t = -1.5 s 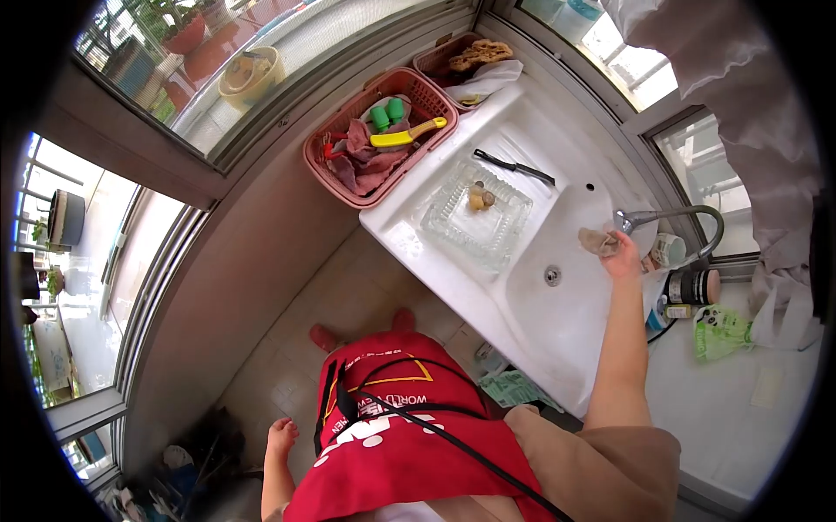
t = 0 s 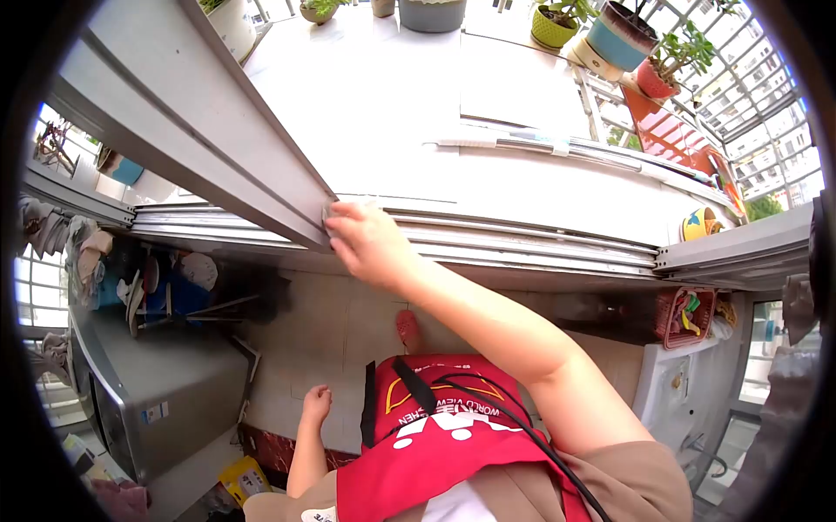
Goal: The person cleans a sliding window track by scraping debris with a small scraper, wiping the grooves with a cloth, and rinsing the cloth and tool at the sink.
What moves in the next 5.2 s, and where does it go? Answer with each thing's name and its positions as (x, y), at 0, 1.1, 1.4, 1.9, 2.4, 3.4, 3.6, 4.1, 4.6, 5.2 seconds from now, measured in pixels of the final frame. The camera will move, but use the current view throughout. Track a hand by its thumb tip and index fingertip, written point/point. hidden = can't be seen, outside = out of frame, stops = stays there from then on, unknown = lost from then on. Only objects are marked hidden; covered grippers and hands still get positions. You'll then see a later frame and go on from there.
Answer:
small grey-beige cloth: (329, 217) (613, 244) (587, 234) (632, 239) (554, 230) (552, 192) (603, 220) hidden hidden (506, 210)
left hand: (325, 397)/(323, 392) (373, 324)/(373, 316) (494, 251)/(498, 240) (448, 222)/(441, 202) (442, 222)/(444, 205) (544, 201)/(546, 182) (546, 208)/(555, 192) (463, 214)/(471, 199) (464, 218)/(472, 200) (464, 251)/(465, 218)
right hand: (338, 243)/(334, 218) (614, 251)/(616, 250) (559, 250)/(566, 255) (638, 247)/(640, 249) (550, 261)/(550, 255) (560, 179)/(543, 173) (604, 214)/(598, 195) (702, 423)/(700, 423) (679, 456)/(681, 456) (496, 224)/(489, 212)

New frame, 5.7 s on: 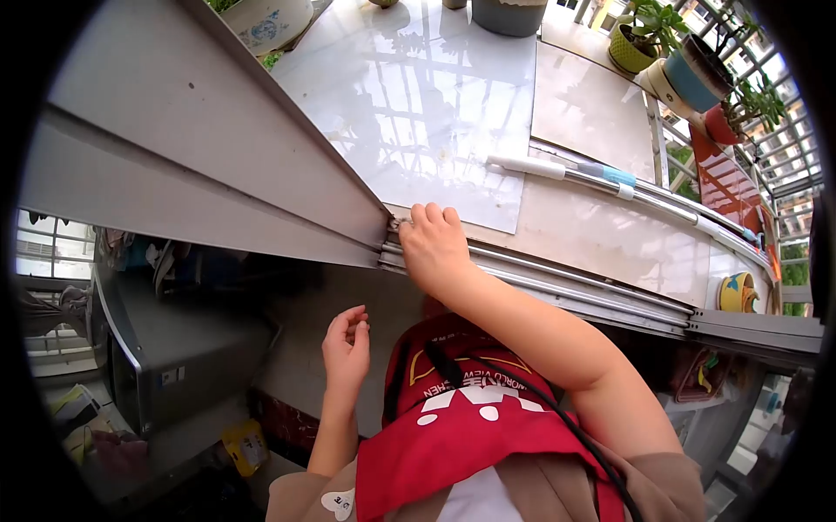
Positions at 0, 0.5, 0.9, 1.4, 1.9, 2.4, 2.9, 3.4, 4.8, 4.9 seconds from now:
small grey-beige cloth: (396, 224) (558, 269) (536, 255) (423, 244) (385, 241) (520, 281) (513, 267) (585, 293) (567, 276) (574, 273)
left hand: (365, 321)/(365, 307) (385, 304)/(389, 291) (405, 301)/(409, 288) (381, 325)/(382, 315) (386, 328)/(387, 318) (392, 314)/(394, 304) (476, 279)/(480, 268) (548, 299)/(556, 289) (561, 285)/(575, 267) (569, 287)/(579, 269)
right hand: (418, 248)/(418, 241) (571, 289)/(573, 278) (528, 268)/(516, 252) (444, 271)/(445, 256) (393, 275)/(385, 261) (523, 307)/(515, 293) (523, 287)/(527, 277) (618, 318)/(621, 306) (571, 285)/(581, 271) (574, 281)/(584, 269)

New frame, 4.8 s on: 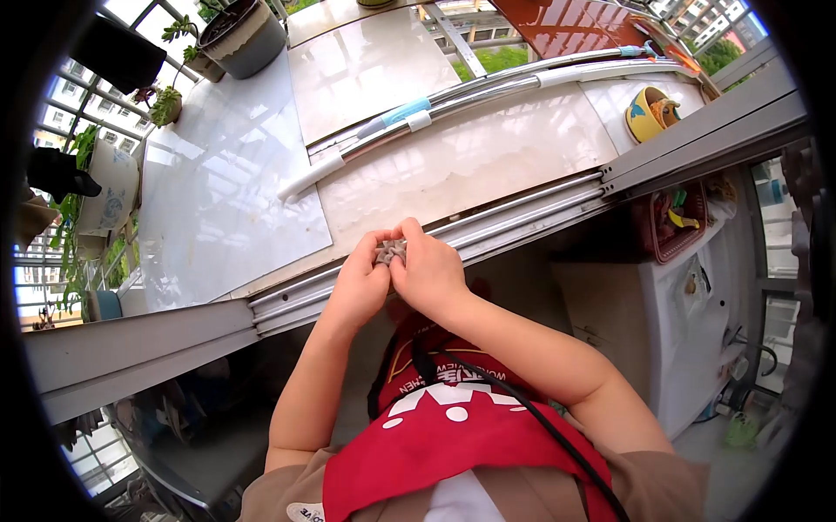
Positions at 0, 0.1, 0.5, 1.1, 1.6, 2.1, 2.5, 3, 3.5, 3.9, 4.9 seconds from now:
small grey-beige cloth: (389, 252) (392, 246) (403, 118) (499, 36) (510, 25) (323, 234) (371, 247) (513, 176) (527, 175) (462, 189) (573, 180)
left hand: (387, 265)/(397, 236) (390, 264)/(399, 237) (390, 136)/(391, 105) (317, 209)/(323, 192) (312, 216)/(319, 201) (281, 250)/(283, 237) (288, 277)/(291, 266) (297, 266)/(302, 255) (322, 256)/(328, 247) (351, 236)/(357, 228) (385, 239)/(392, 234)
right hand: (398, 257)/(402, 237) (398, 252)/(404, 232) (404, 112)/(410, 104) (498, 14)/(505, 22) (518, 4)/(518, 18) (346, 254)/(326, 241) (392, 288)/(377, 267) (551, 171)/(544, 167) (510, 210)/(520, 200) (479, 207)/(482, 206) (595, 183)/(590, 175)

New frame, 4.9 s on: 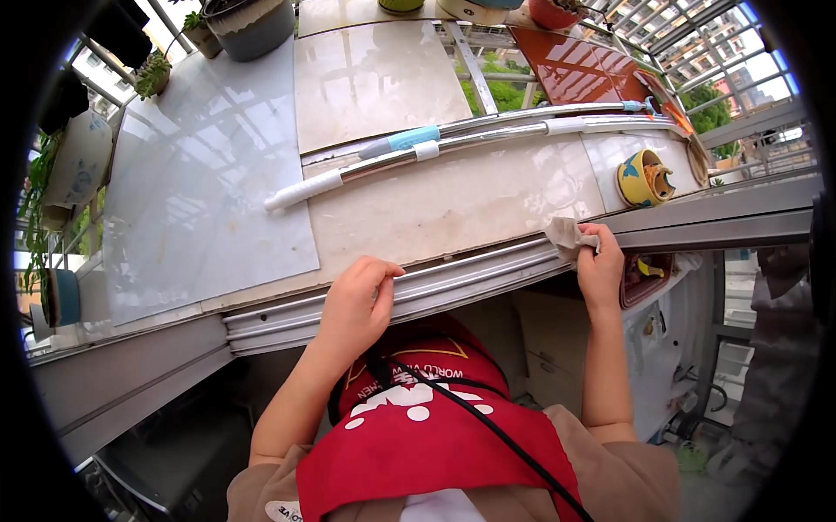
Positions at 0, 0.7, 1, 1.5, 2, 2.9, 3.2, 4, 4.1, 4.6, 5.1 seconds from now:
small grey-beige cloth: (567, 236) (574, 238) (558, 243) (548, 242) (546, 239) (474, 251) (463, 260) (496, 252) (469, 256) (480, 256) (451, 263)
left hand: (387, 279)/(395, 274) (549, 252)/(554, 233) (543, 229)/(548, 227) (533, 236)/(538, 237) (526, 237)/(530, 234) (420, 243)/(422, 239) (428, 251)/(434, 248) (422, 257)/(426, 253) (418, 256)/(422, 252) (384, 247)/(389, 240) (393, 258)/(397, 253)
right hand: (586, 242)/(583, 234) (565, 250)/(580, 207) (573, 250)/(569, 229) (558, 245)/(557, 242) (556, 232)/(559, 234) (477, 272)/(476, 268) (484, 262)/(479, 255) (498, 262)/(499, 252) (479, 270)/(477, 261) (505, 254)/(495, 250) (470, 268)/(465, 261)

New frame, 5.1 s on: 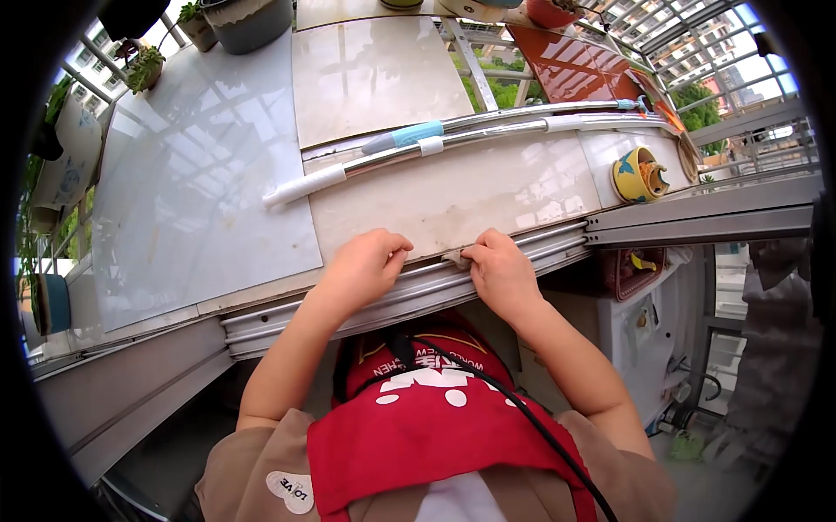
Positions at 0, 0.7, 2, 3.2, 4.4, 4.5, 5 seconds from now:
small grey-beige cloth: (457, 258) (482, 247) (532, 228) (520, 251) (506, 301) (513, 302) (543, 342)
thin black scraper brush: hidden hidden hidden (657, 309) (657, 309) (657, 309) (635, 289)
left hand: (401, 254)/(403, 249) (341, 256)/(345, 247) (280, 285)/(285, 276) (321, 273)/(326, 263) (477, 310)/(486, 296) (495, 310)/(504, 297) (541, 345)/(541, 334)
right hand: (476, 263)/(471, 256) (500, 254)/(495, 247) (555, 232)/(547, 227) (501, 270)/(502, 265) (587, 309)/(582, 303) (635, 296)/(630, 301) (647, 291)/(644, 304)

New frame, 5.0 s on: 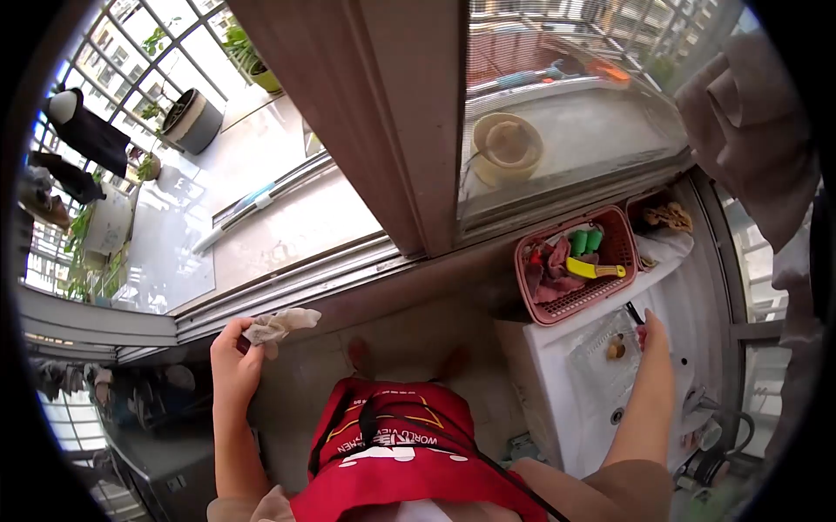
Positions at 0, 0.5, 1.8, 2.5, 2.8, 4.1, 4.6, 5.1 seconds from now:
small grey-beige cloth: (280, 326) (291, 320) (376, 266) (302, 285) (267, 296) (197, 295) (201, 302) (220, 301)
thin black scraper brush: (637, 321) (693, 349) (377, 293) (316, 307) (284, 310) (265, 282) (280, 295) (247, 310)
left hand: (271, 326)/(274, 316) (275, 326)/(279, 314) (352, 277)/(363, 269) (296, 310)/(300, 295) (262, 318)/(263, 308) (199, 296)/(198, 293) (205, 309)/(208, 308) (221, 307)/(220, 306)
right hand: (653, 323)/(648, 340) (692, 341)/(685, 341) (356, 332)/(370, 312) (303, 342)/(311, 319) (278, 340)/(281, 318) (269, 307)/(266, 288) (283, 322)/(279, 300) (257, 322)/(248, 310)

